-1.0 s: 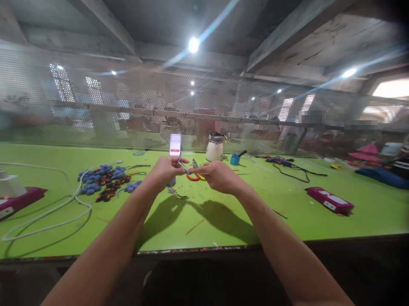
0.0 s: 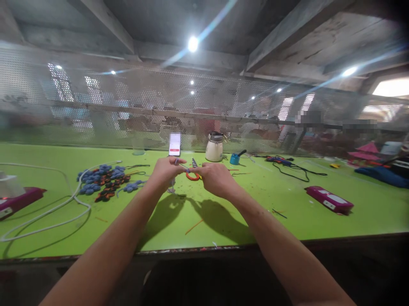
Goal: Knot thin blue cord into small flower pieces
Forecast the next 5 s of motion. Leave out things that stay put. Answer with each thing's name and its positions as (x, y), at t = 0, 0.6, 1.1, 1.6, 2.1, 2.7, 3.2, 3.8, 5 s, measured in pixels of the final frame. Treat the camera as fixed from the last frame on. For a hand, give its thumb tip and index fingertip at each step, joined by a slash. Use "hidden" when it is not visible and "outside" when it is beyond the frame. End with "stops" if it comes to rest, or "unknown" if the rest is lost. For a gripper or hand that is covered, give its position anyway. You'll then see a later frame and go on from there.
blue cord flower piece: (187, 170) (186, 171) (187, 172) (190, 161) (189, 163) (190, 170) (188, 169) (187, 169) (190, 161)
right hand: (205, 176)/(190, 170) (202, 178)/(189, 172) (198, 178)/(190, 174) (191, 167)/(189, 161) (199, 168)/(191, 163) (199, 173)/(190, 169) (199, 172)/(190, 168) (201, 173)/(189, 168) (198, 167)/(190, 158)

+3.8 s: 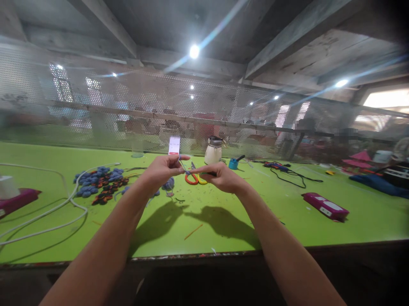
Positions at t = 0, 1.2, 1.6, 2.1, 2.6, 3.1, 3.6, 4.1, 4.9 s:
blue cord flower piece: (188, 173) (191, 165) (191, 166) (193, 168) (191, 166) (191, 168) (192, 168) (193, 165) (191, 175)
dark-handled crochet hook: (204, 173) (203, 167) (203, 168) (203, 168) (202, 168) (201, 169) (201, 167) (201, 164) (198, 174)
left hand: (187, 171)/(190, 164) (188, 167)/(186, 149) (191, 166)/(182, 147) (195, 170)/(187, 149) (188, 167)/(182, 150) (192, 168)/(187, 153) (191, 168)/(182, 148) (193, 166)/(182, 145) (192, 176)/(188, 150)
right hand: (202, 177)/(190, 172) (199, 171)/(191, 162) (198, 172)/(190, 163) (197, 170)/(190, 163) (196, 172)/(189, 165) (195, 172)/(188, 166) (197, 171)/(190, 164) (198, 168)/(192, 161) (192, 177)/(188, 173)

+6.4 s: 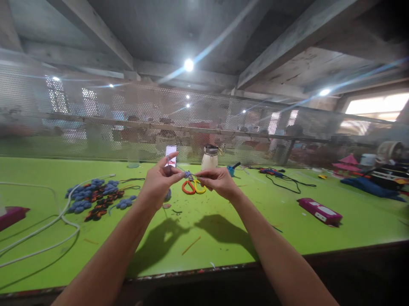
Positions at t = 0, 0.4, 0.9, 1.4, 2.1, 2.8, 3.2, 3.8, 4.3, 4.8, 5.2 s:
blue cord flower piece: (188, 175) (187, 175) (187, 175) (187, 176) (188, 175) (188, 176) (188, 181) (187, 180) (191, 182) (189, 187) (188, 187)
dark-handled crochet hook: (201, 177) (200, 176) (200, 176) (199, 177) (197, 177) (195, 175) (193, 180) (194, 179) (194, 182) (194, 187) (196, 192)
left hand: (188, 174)/(179, 153) (186, 173)/(180, 155) (186, 174)/(178, 154) (187, 174)/(181, 157) (188, 175)/(184, 158) (184, 169)/(185, 161) (190, 181)/(188, 165) (181, 165)/(187, 164) (190, 184)/(186, 166) (190, 186)/(185, 168) (189, 182)/(187, 168)
right hand: (198, 181)/(194, 176) (198, 181)/(195, 177) (198, 181)/(195, 177) (198, 182)/(194, 179) (195, 179)/(192, 176) (193, 180)/(187, 172) (191, 183)/(185, 177) (193, 182)/(187, 177) (190, 185)/(184, 178) (188, 187)/(185, 182) (187, 184)/(186, 178)

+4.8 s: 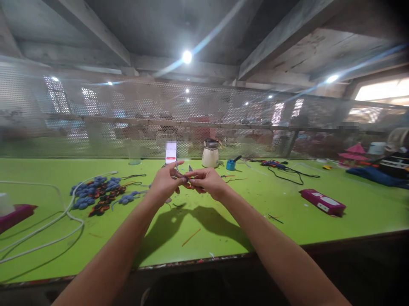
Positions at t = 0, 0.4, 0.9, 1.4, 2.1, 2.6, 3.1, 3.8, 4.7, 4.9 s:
blue cord flower piece: (187, 181) (186, 182) (182, 176) (179, 175) (179, 175) (180, 176) (180, 175) (177, 174) (185, 176) (189, 174)
dark-handled crochet hook: (192, 181) (194, 186) (190, 175) (193, 173) (198, 174) (200, 174) (200, 174) (202, 174) (195, 175) (195, 172)
left hand: (188, 180)/(184, 162) (187, 176)/(185, 163) (183, 177)/(183, 162) (181, 175)/(182, 159) (180, 175)/(183, 161) (184, 176)/(184, 159) (183, 175)/(184, 162) (178, 175)/(181, 166) (188, 178)/(175, 147) (192, 176)/(178, 150)
right hand: (186, 182)/(183, 176) (185, 178)/(184, 173) (187, 179)/(182, 171) (190, 179)/(186, 172) (195, 178)/(189, 175) (196, 177)/(189, 175) (197, 176)/(190, 175) (196, 178)/(191, 176) (189, 176)/(186, 174) (188, 172)/(189, 173)

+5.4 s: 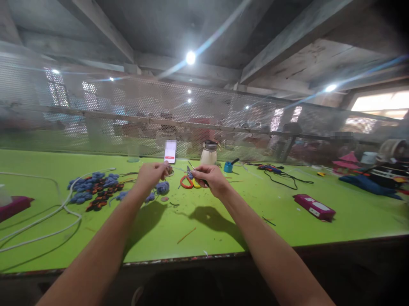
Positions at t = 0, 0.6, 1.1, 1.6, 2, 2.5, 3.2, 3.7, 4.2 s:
blue cord flower piece: (190, 174) (193, 178) (186, 177) (184, 179) (185, 183) (185, 182) (178, 177) (176, 179) (176, 180)
dark-handled crochet hook: (199, 175) (200, 174) (193, 174) (192, 178) (192, 180) (193, 187) (195, 175) stops
left hand: (171, 166)/(170, 174) (182, 172)/(176, 180) (188, 176)/(188, 167) (187, 178)/(181, 161) (189, 181)/(181, 159) (186, 178)/(183, 159) (180, 176)/(180, 160) (177, 178)/(183, 159) (178, 180)/(184, 159)
right hand: (192, 172)/(192, 176) (193, 176)/(194, 178) (187, 178)/(186, 178) (190, 181)/(182, 177) (185, 183)/(185, 179) (185, 179)/(188, 176) (190, 179)/(186, 174) (194, 179)/(188, 177) (190, 181)/(188, 180)

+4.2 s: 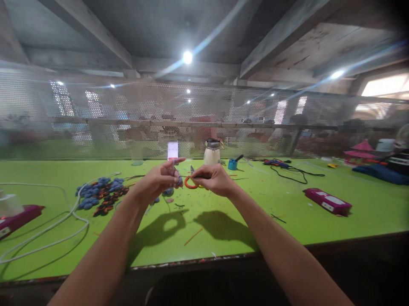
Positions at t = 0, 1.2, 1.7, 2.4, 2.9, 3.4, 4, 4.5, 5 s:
blue cord flower piece: (179, 181) (181, 180) (188, 177) (176, 170) (192, 174) (190, 173) (191, 181) (191, 181) (193, 185)
dark-handled crochet hook: (200, 176) (196, 176) (193, 178) (195, 172) (201, 173) (200, 171) (200, 168) (204, 170) (203, 174)
left hand: (181, 181)/(186, 159) (184, 183)/(190, 169) (188, 176)/(189, 157) (175, 171)/(177, 162) (188, 183)/(191, 169) (186, 178)/(188, 168) (191, 180)/(187, 161) (191, 182)/(187, 162) (194, 184)/(189, 167)
right hand: (193, 181)/(191, 180) (192, 180)/(191, 177) (190, 176)/(191, 174) (193, 176)/(192, 174) (194, 173)/(195, 172) (195, 174)/(195, 173) (192, 170)/(194, 175) (195, 174)/(198, 175) (196, 181)/(197, 179)

